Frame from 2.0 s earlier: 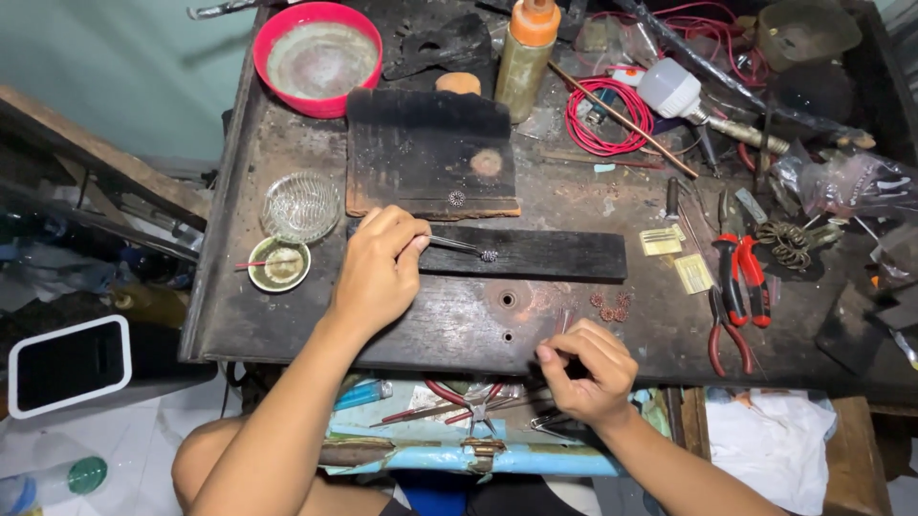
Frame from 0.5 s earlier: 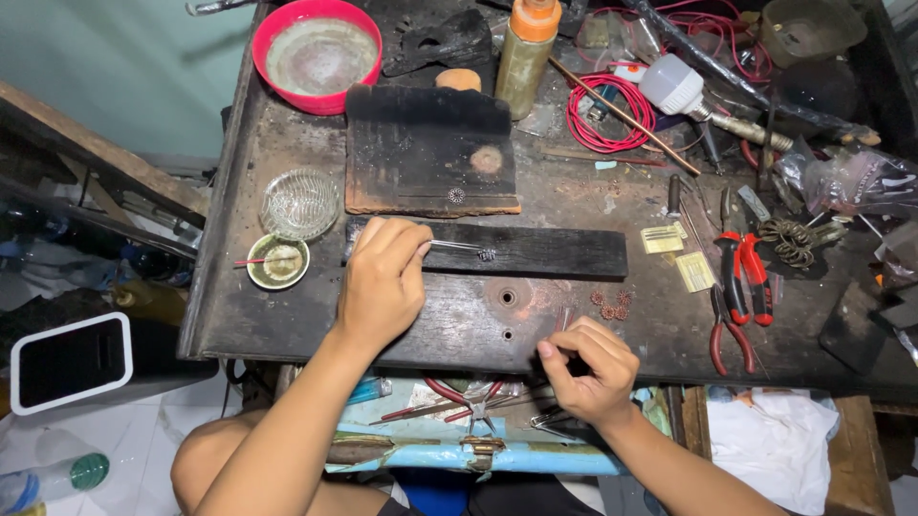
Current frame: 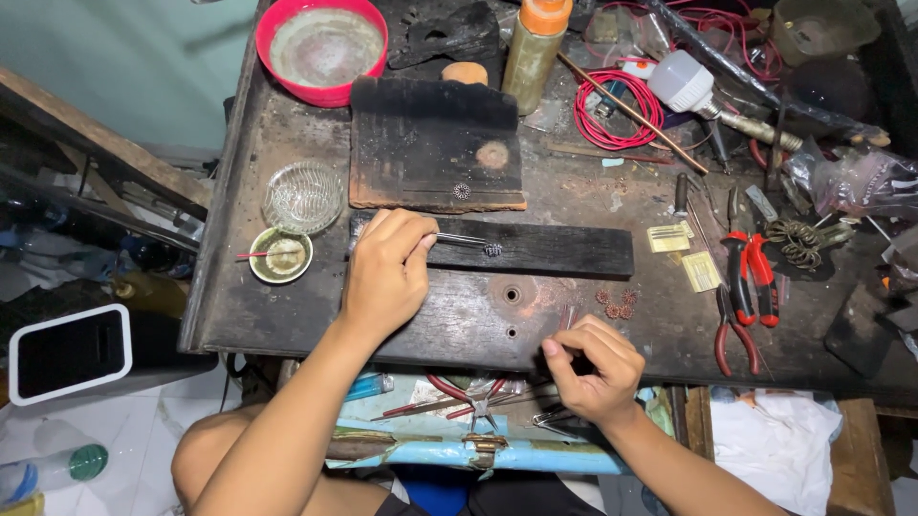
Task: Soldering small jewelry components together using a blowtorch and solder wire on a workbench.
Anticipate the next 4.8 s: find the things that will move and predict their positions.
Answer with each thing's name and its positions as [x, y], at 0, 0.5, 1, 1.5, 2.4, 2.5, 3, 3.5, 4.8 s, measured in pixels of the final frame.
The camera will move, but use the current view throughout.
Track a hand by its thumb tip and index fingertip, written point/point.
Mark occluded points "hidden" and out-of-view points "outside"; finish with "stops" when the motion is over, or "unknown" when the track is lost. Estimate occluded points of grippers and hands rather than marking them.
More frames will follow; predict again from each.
metal tweezers: [448, 236] [446, 237] [447, 239] [448, 238] [450, 239] [448, 238] [393, 301] [398, 323] [408, 329]
left hand: [431, 235]/[438, 236] [429, 234]/[437, 235] [430, 238]/[439, 239] [433, 237]/[439, 240] [432, 238]/[440, 241] [431, 238]/[439, 240] [401, 301]/[401, 298] [405, 323]/[402, 322] [414, 328]/[412, 327]

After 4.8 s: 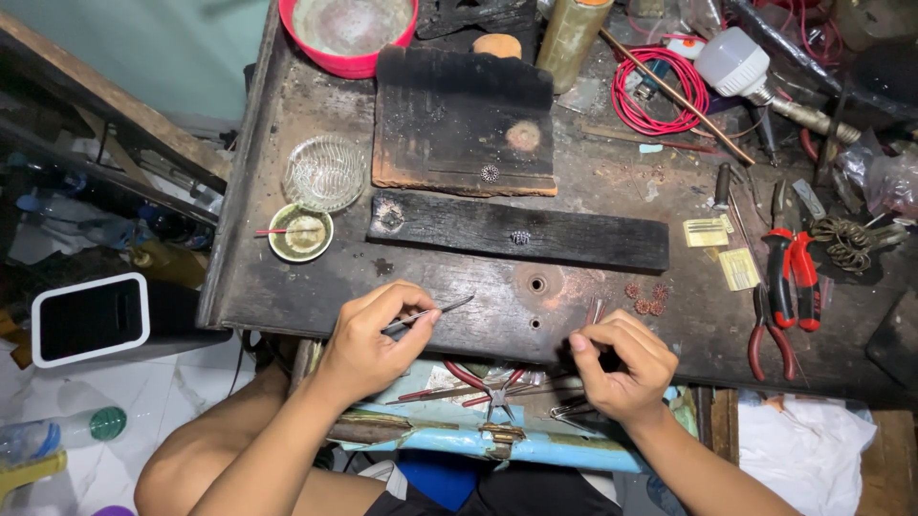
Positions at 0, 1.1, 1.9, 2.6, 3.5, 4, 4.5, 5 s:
metal tweezers: [429, 312] [424, 314] [422, 314] [437, 336] [482, 344] stops
left hand: [435, 311]/[432, 310] [432, 314]/[427, 314] [428, 311]/[423, 313] [432, 345]/[422, 353] [480, 359]/[492, 377] [488, 350]/[500, 372] [484, 350]/[495, 379] [488, 347]/[497, 381]

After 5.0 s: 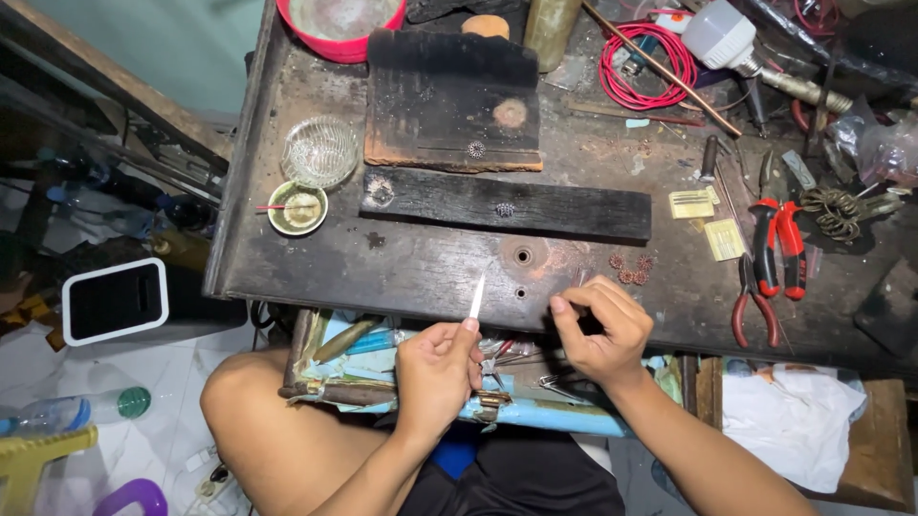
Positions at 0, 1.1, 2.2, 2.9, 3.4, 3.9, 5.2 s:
metal tweezers: [473, 312] [393, 261] [431, 292] [417, 265] [450, 210] stops
left hand: [474, 319]/[483, 351] [421, 271]/[417, 264] [447, 293]/[445, 290] [448, 261]/[443, 261] [468, 209]/[458, 209] [474, 214]/[468, 211] [476, 213]/[470, 210]
right hand: [556, 296]/[558, 309] [553, 278]/[549, 290] [536, 282]/[535, 281] stops

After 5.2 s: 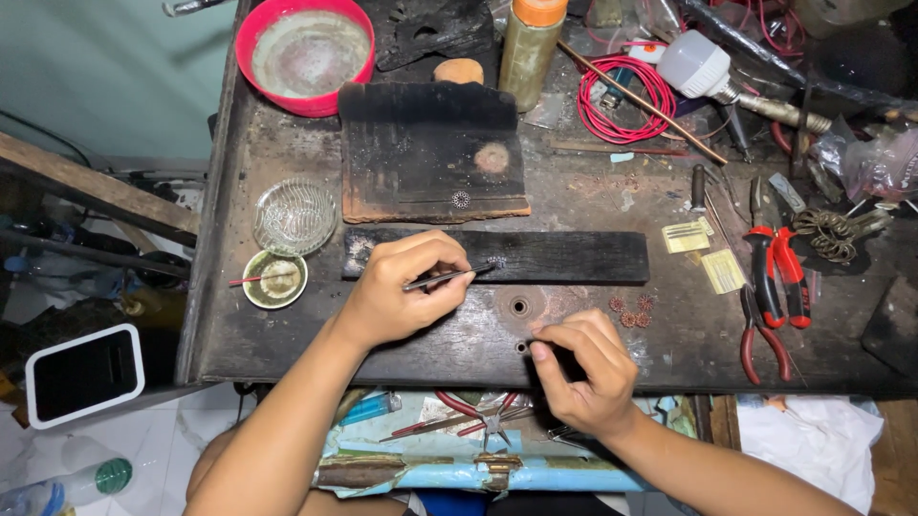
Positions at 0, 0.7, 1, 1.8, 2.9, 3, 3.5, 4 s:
metal tweezers: [449, 277] [450, 278] [449, 279] [430, 275] [499, 372] stops
left hand: [470, 275]/[464, 272] [471, 276]/[464, 273] [470, 277]/[465, 275] [454, 269]/[448, 261] [305, 361]/[315, 341] [42, 353]/[57, 321] [190, 258]/[187, 248] [109, 474]/[124, 474]
right hand: [538, 343]/[538, 338] [539, 345]/[539, 339] [538, 345]/[538, 339] [539, 346]/[539, 340] [582, 378]/[545, 365] [571, 358]/[551, 345] [561, 364]/[557, 342] [494, 423]/[471, 393]

